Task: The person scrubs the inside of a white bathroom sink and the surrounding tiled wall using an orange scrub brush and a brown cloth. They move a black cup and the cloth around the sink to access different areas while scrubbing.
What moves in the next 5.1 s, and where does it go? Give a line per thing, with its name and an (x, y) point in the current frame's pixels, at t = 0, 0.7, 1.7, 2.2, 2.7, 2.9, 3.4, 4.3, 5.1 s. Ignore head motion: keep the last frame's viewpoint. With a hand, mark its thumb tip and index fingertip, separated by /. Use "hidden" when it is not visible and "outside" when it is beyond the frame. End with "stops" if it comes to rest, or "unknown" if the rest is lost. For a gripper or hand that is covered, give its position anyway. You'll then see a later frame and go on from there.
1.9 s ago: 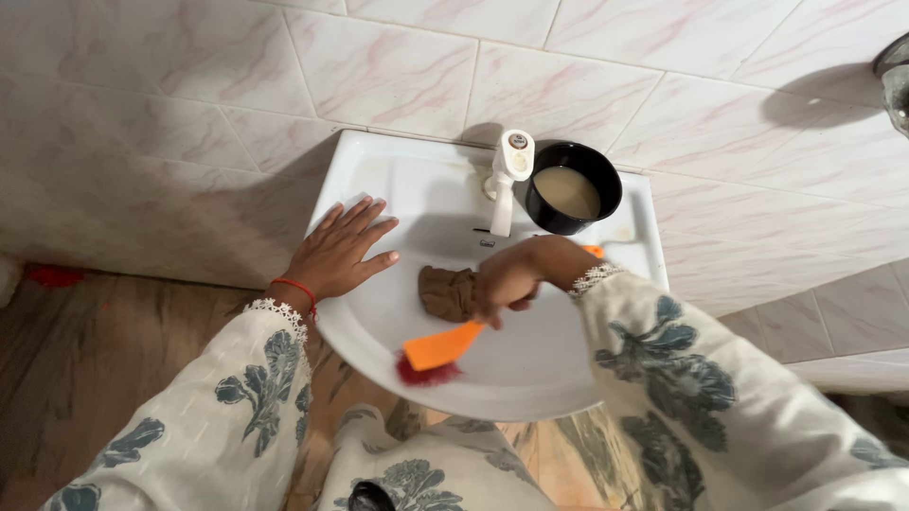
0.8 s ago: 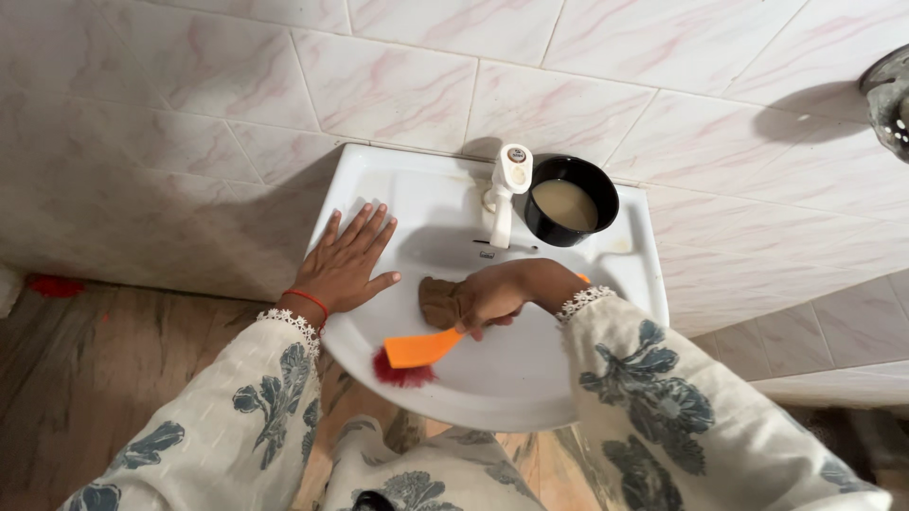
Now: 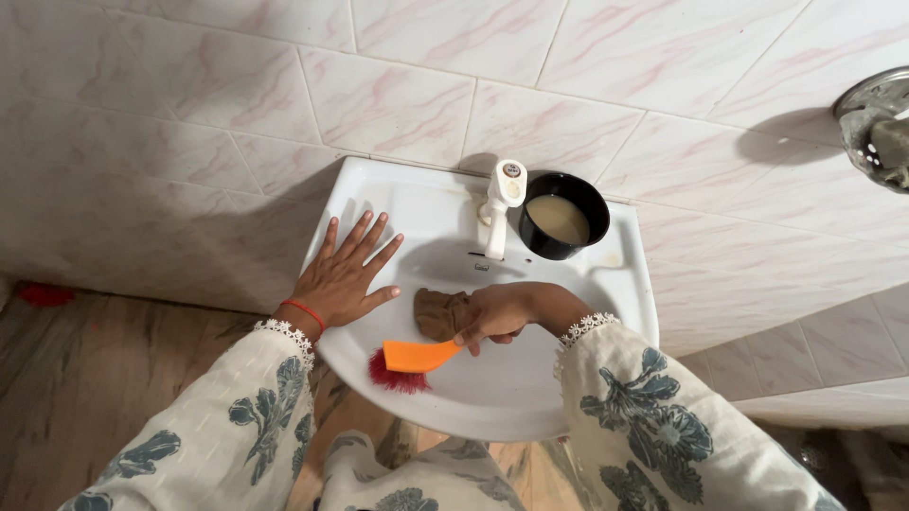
orange scrub brush with red bristles: (472, 336) (498, 342) (479, 336) (468, 337) (452, 328) (549, 339) (513, 338) (519, 335) (469, 333)
right hand: (461, 345)/(483, 355) (487, 354)/(502, 357) (473, 348)/(489, 350) (463, 345)/(479, 349) (454, 341)/(479, 344) (527, 356)/(546, 360) (504, 352)/(520, 355) (503, 353)/(530, 354) (455, 347)/(487, 349)

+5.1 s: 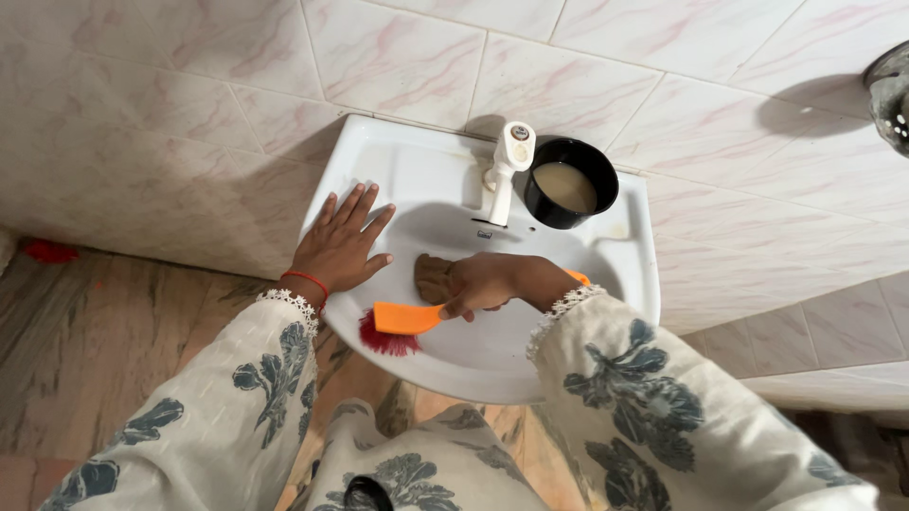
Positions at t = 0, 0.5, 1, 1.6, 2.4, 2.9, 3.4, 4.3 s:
orange scrub brush with red bristles: (466, 305) (530, 310) (605, 306) (587, 316) (598, 312) (539, 314) (485, 306) (536, 317)
left hand: (392, 257)/(391, 206) (390, 256)/(391, 205) (390, 255)/(390, 205) (388, 255)/(389, 203) (387, 256)/(389, 203) (389, 261)/(393, 208) (391, 272)/(401, 216) (396, 273)/(406, 217)
right hand: (452, 318)/(484, 322) (514, 327)/(541, 326) (572, 331)/(597, 328) (565, 333)/(596, 333) (554, 333)/(589, 336) (527, 331)/(547, 333) (466, 326)/(496, 326) (522, 338)/(550, 337)

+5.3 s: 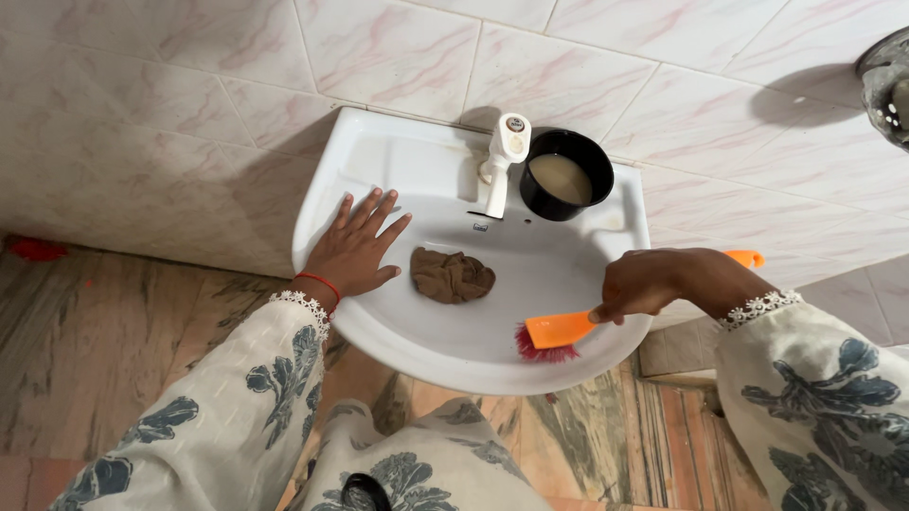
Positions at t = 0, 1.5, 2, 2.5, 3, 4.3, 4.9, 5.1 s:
orange scrub brush with red bristles: (633, 302) (520, 314) (479, 305) (638, 290) (510, 298) (557, 267) (546, 250) (511, 249)
left hand: (397, 273)/(406, 216) (400, 272)/(410, 216) (399, 274)/(407, 218) (397, 274)/(405, 218) (398, 274)/(408, 217) (398, 271)/(405, 217) (391, 255)/(399, 198) (385, 250)/(390, 188)
right hand: (592, 324)/(622, 324) (504, 337)/(539, 338) (468, 334)/(504, 337) (602, 314)/(633, 311) (499, 322)/(529, 325) (537, 286)/(549, 278) (531, 262)/(530, 255) (504, 264)/(497, 250)

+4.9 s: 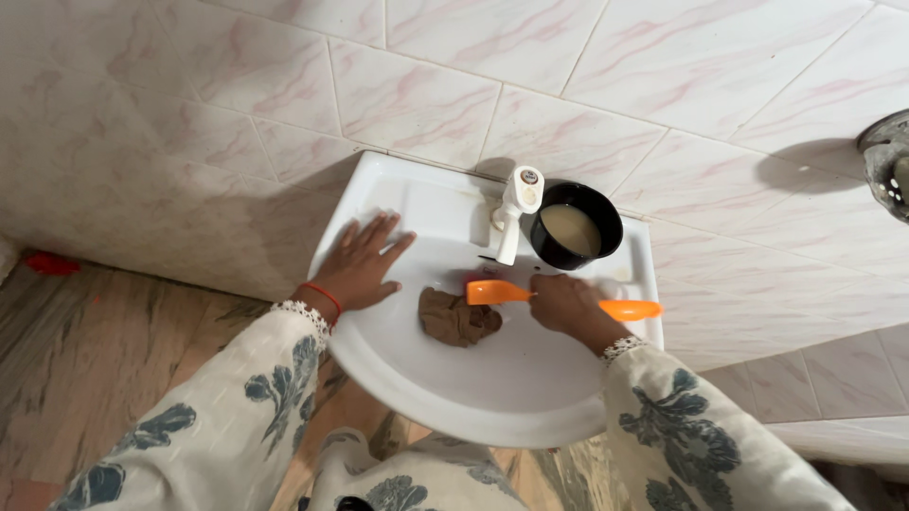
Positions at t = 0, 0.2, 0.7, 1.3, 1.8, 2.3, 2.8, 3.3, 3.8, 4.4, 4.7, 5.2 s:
orange scrub brush with red bristles: (560, 301) (526, 299) (543, 291) (543, 291) (543, 291) (543, 291) (543, 291) (543, 291) (559, 314) (498, 314) (582, 318) (527, 303)
brown cloth: (457, 318) (457, 318) (457, 318) (481, 342) (475, 272) (466, 286) (463, 297) (452, 176) (451, 203) stops
left hand: (399, 289)/(411, 235) (394, 284)/(403, 225) (393, 285)/(404, 224) (395, 289)/(402, 228) (466, 233)/(471, 241) (460, 245)/(466, 258) (458, 251)/(464, 260) (435, 143)/(435, 153) (423, 264)/(429, 200) (386, 273)/(406, 212) (390, 272)/(405, 214) (387, 278)/(399, 216)
right hand: (536, 304)/(536, 296) (510, 304)/(503, 290) (475, 310)/(461, 288) (480, 337)/(464, 321) (487, 265)/(488, 247) (480, 239)/(476, 254) (465, 248)/(483, 254) (488, 317)/(489, 277) (542, 329)/(540, 308) (484, 316)/(491, 317) (552, 321)/(555, 314) (496, 310)/(500, 309)

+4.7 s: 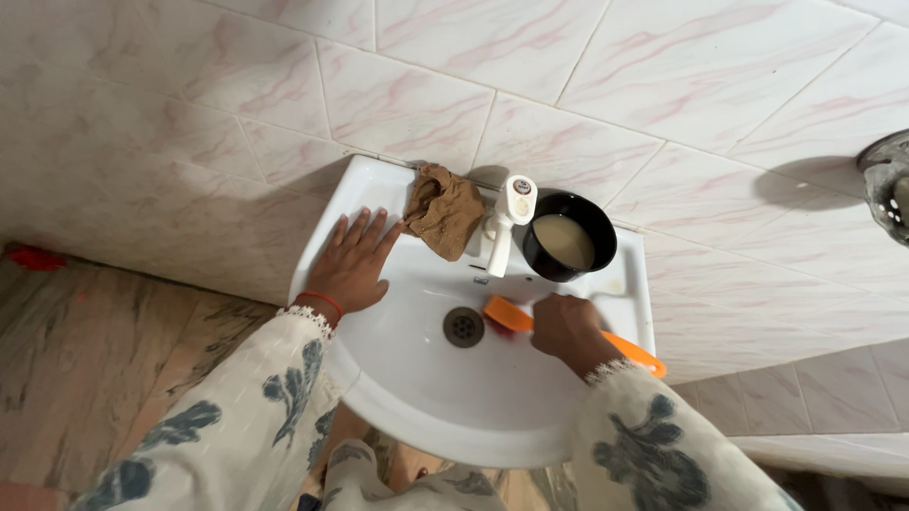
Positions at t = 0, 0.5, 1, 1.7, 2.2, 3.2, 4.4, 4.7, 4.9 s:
orange scrub brush with red bristles: (572, 335) (516, 319) (575, 323) (538, 311) (564, 318) (570, 316) (549, 323) (473, 346) (587, 331)
right hand: (544, 331)/(547, 324) (488, 319)/(491, 317) (536, 322)/(536, 320) (496, 321)/(497, 317) (522, 319)/(522, 315) (536, 315)/(537, 310) (527, 317)/(528, 314) (464, 344)/(477, 343) (550, 340)/(554, 332)

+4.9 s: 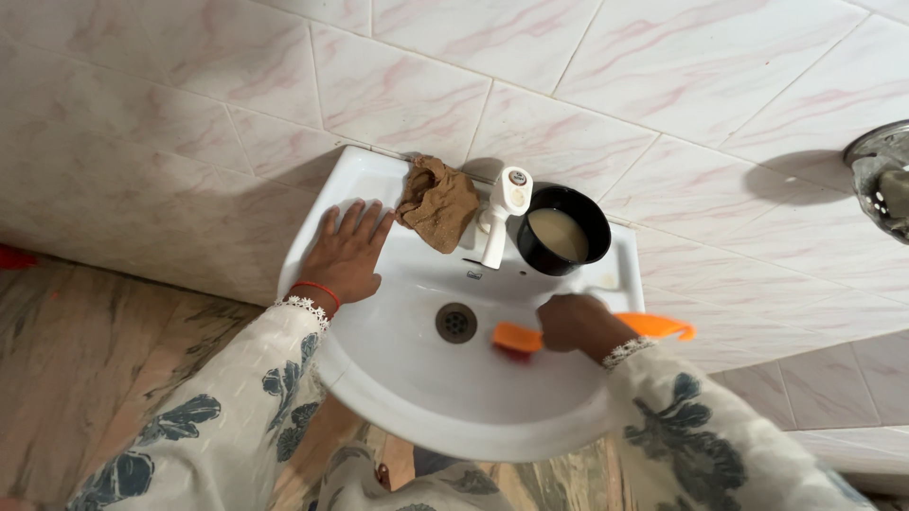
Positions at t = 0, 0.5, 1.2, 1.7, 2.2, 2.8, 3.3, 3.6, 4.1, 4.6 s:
orange scrub brush with red bristles: (588, 331) (500, 321) (472, 326) (566, 317) (499, 324) (529, 316) (519, 309) (517, 307) (476, 354) (573, 324)
right hand: (544, 341)/(548, 333) (473, 341)/(473, 324) (436, 337)/(445, 332) (520, 329)/(530, 317) (467, 335)/(475, 327) (507, 314)/(507, 312) (491, 322)/(491, 322) (487, 319)/(490, 318) (454, 346)/(469, 357) (537, 320)/(540, 322)

